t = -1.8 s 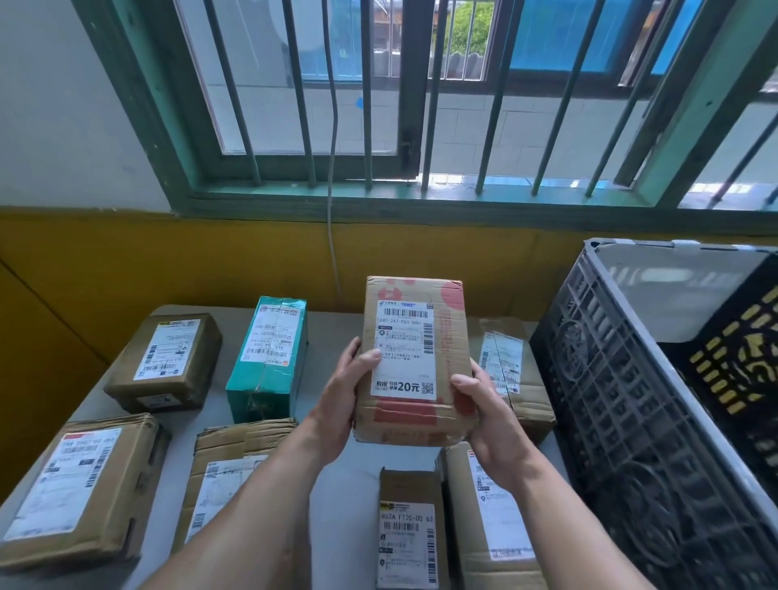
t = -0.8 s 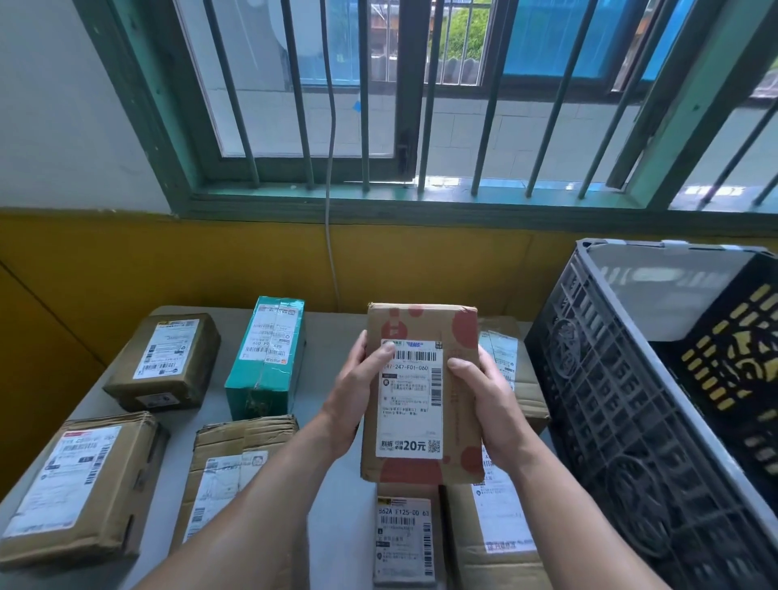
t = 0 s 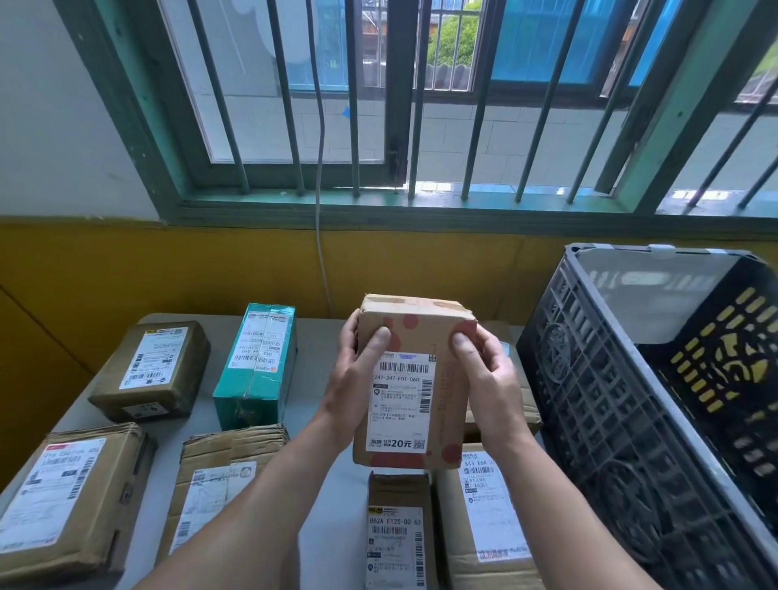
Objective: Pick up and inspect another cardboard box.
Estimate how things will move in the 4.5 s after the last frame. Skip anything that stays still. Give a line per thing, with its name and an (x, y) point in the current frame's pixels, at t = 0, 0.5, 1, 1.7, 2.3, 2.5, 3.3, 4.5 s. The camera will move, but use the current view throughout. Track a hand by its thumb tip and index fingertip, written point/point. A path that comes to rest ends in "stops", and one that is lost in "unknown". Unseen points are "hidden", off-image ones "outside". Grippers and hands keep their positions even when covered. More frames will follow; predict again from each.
cardboard box with red dots: (412, 381) (411, 379) (411, 363) (412, 365) (409, 380) (409, 384) (413, 375) (415, 381)
left hand: (394, 327)/(371, 305) (377, 326)/(372, 313) (373, 337)/(373, 308) (374, 348)/(363, 310) (346, 318)/(386, 340) (355, 330)/(402, 358) (383, 357)/(379, 327) (367, 347)/(364, 343)
right hand: (454, 337)/(458, 321) (463, 333)/(460, 326) (459, 343)/(458, 314) (451, 349)/(466, 312) (448, 358)/(450, 325) (456, 344)/(451, 335) (460, 347)/(453, 336) (463, 344)/(457, 346)

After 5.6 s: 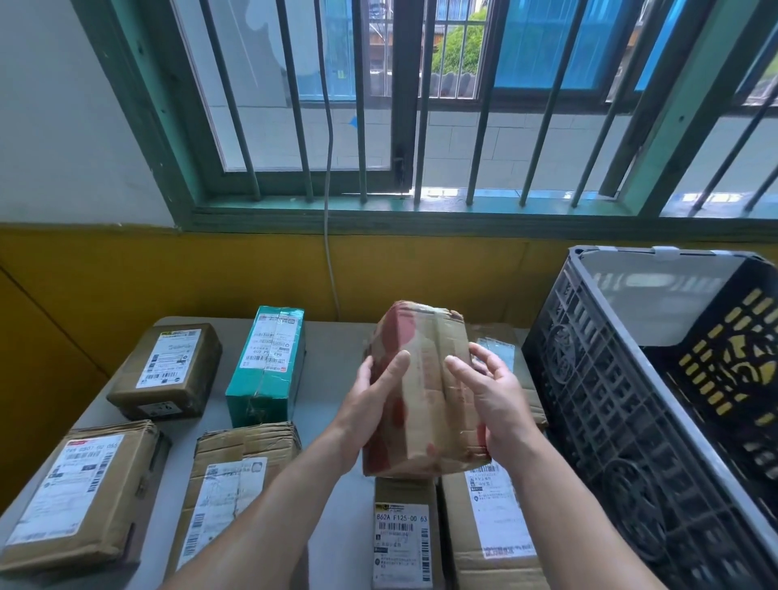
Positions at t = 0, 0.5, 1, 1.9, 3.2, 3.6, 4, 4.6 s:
cardboard box with red dots: (424, 389) (420, 381) (417, 389) (416, 380) (407, 368) (408, 366) (410, 355) (411, 359)
left hand: (411, 355)/(388, 350) (413, 363)/(402, 346) (412, 363)/(391, 334) (404, 339)/(385, 320) (381, 331)/(376, 325) (388, 337)/(376, 325) (394, 329)/(376, 310) (381, 345)/(371, 320)
right hand: (443, 357)/(458, 343) (435, 360)/(447, 337) (435, 362)/(450, 338) (455, 327)/(452, 336) (443, 343)/(440, 340) (451, 333)/(441, 343) (445, 334)/(445, 330) (439, 345)/(444, 337)

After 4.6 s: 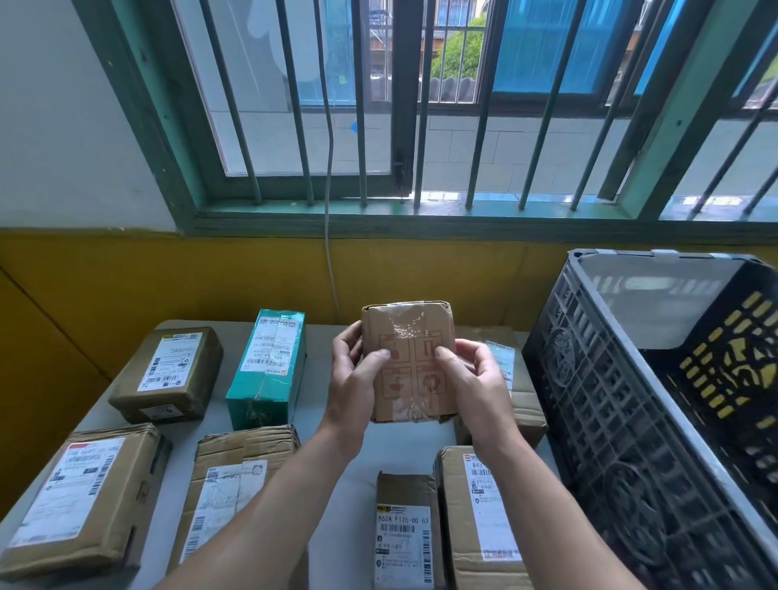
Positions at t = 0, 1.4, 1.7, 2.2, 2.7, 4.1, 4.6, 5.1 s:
cardboard box with red dots: (411, 361) (425, 353) (426, 348) (438, 339) (448, 368) (444, 355) (452, 341) (546, 314)
left hand: (381, 348)/(370, 323) (380, 342)/(385, 345) (403, 336)/(387, 338) (408, 335)/(394, 329) (394, 353)/(390, 352) (346, 331)/(372, 325) (378, 319)/(362, 292) (471, 289)/(444, 260)
right hand: (438, 348)/(444, 340) (441, 345)/(455, 333) (435, 353)/(453, 333) (468, 347)/(485, 325) (508, 328)/(517, 315) (524, 335)/(516, 330) (523, 322)/(536, 303) (634, 286)/(629, 269)

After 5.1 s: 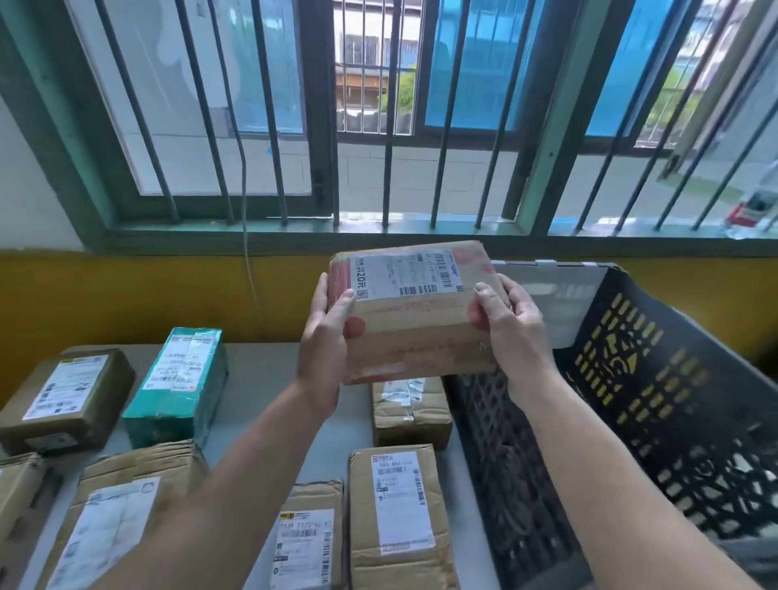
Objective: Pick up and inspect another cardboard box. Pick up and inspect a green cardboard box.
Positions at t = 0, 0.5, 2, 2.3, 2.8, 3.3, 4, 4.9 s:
cardboard box with red dots: (417, 311) (513, 246) (546, 347) (538, 356) (533, 358) (552, 353) (533, 346) (533, 346)
left hand: (348, 291)/(331, 267) (438, 227)/(417, 207) (518, 342)/(498, 332) (511, 346)/(500, 345) (509, 347)/(493, 343) (527, 320)/(502, 316) (510, 277)/(518, 274) (336, 321)/(346, 316)
right hand: (481, 283)/(483, 271) (588, 223)/(586, 214) (601, 335)/(595, 333) (585, 340)/(578, 338) (582, 347)/(577, 343) (586, 324)/(576, 318) (532, 287)/(522, 282) (374, 325)/(365, 320)

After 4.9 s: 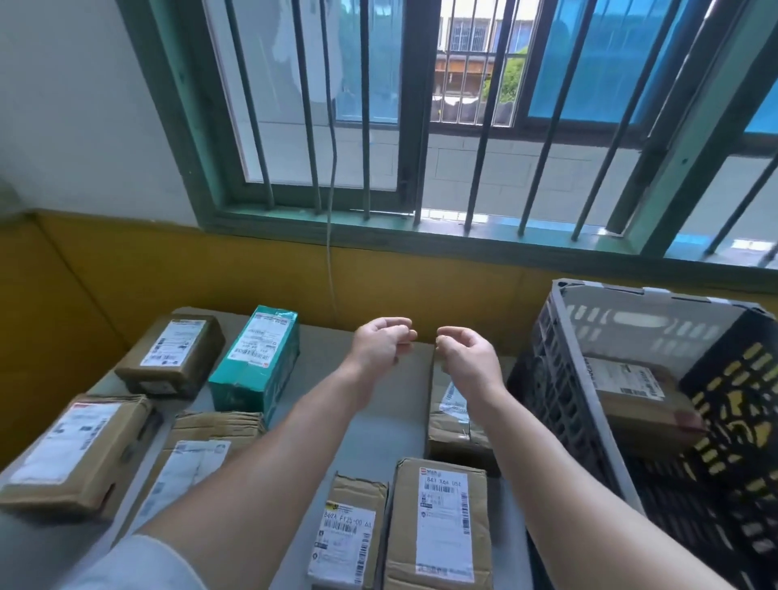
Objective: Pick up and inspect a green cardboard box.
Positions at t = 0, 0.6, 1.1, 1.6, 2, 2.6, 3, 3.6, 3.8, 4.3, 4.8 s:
green cardboard box: (257, 361) (257, 361) (257, 361) (277, 360) (320, 348) (372, 350) (374, 356) (369, 363) (376, 373) (371, 385) (369, 395)
left hand: (403, 328)/(414, 324) (316, 329)/(324, 324) (235, 342)/(228, 333) (245, 342)/(248, 333) (296, 332)/(290, 322) (346, 341)/(339, 331) (348, 346)/(347, 328) (346, 335)/(345, 319) (356, 349)/(347, 333) (351, 350)/(346, 326) (351, 330)/(344, 318)
right hand: (441, 338)/(433, 331) (345, 340)/(341, 333) (259, 354)/(286, 351) (267, 348)/(272, 344) (315, 340)/(324, 335) (372, 344)/(380, 339) (372, 353)/(383, 338) (357, 344)/(375, 333) (366, 349)/(383, 345) (362, 352)/(385, 339) (366, 340)/(382, 326)

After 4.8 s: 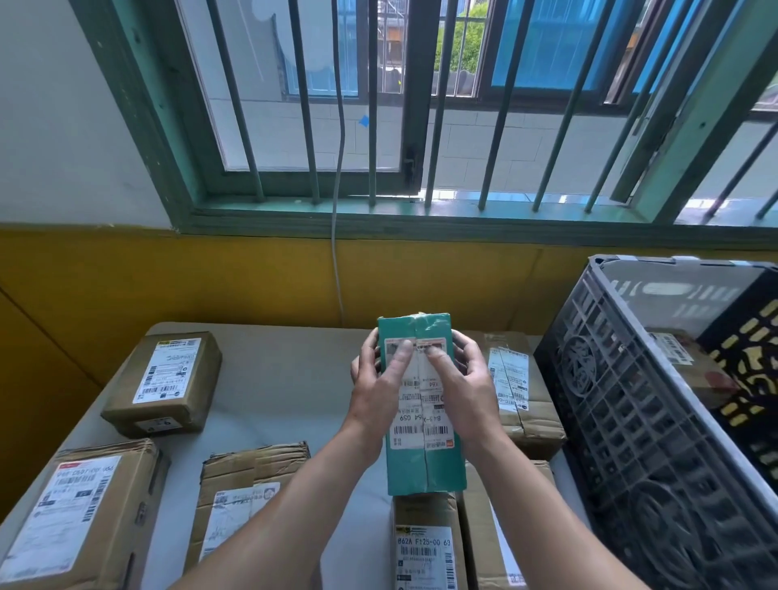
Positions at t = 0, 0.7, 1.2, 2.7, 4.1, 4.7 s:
green cardboard box: (421, 403) (411, 379) (408, 363) (411, 378) (406, 360) (403, 380)
left hand: (413, 339)/(390, 323) (404, 333)/(385, 319) (405, 342)/(384, 316) (395, 331)/(387, 315) (392, 349)/(376, 331) (389, 349)/(372, 329)
right hand: (427, 347)/(439, 328) (432, 325)/(437, 319) (427, 342)/(431, 320) (422, 337)/(431, 328) (423, 354)/(431, 339) (421, 354)/(431, 351)

